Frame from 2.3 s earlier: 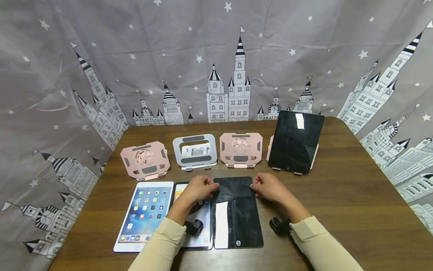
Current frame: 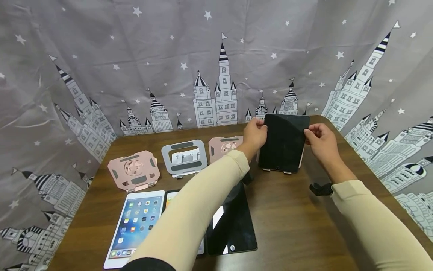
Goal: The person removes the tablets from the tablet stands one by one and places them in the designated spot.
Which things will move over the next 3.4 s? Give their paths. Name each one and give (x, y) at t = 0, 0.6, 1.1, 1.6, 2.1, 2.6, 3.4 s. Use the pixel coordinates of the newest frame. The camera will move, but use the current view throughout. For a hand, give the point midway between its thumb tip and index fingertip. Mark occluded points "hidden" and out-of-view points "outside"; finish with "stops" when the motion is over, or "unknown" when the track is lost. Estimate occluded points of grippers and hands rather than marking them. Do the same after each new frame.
large black tablet: (283, 143) (284, 145) (275, 171) (274, 190) (274, 202) (275, 206) (275, 209)
left hand: (266, 124) (265, 128) (255, 150) (250, 170) (248, 183) (248, 188) (247, 190)
right hand: (308, 130) (311, 132) (298, 151) (291, 168) (288, 179) (288, 183) (288, 186)

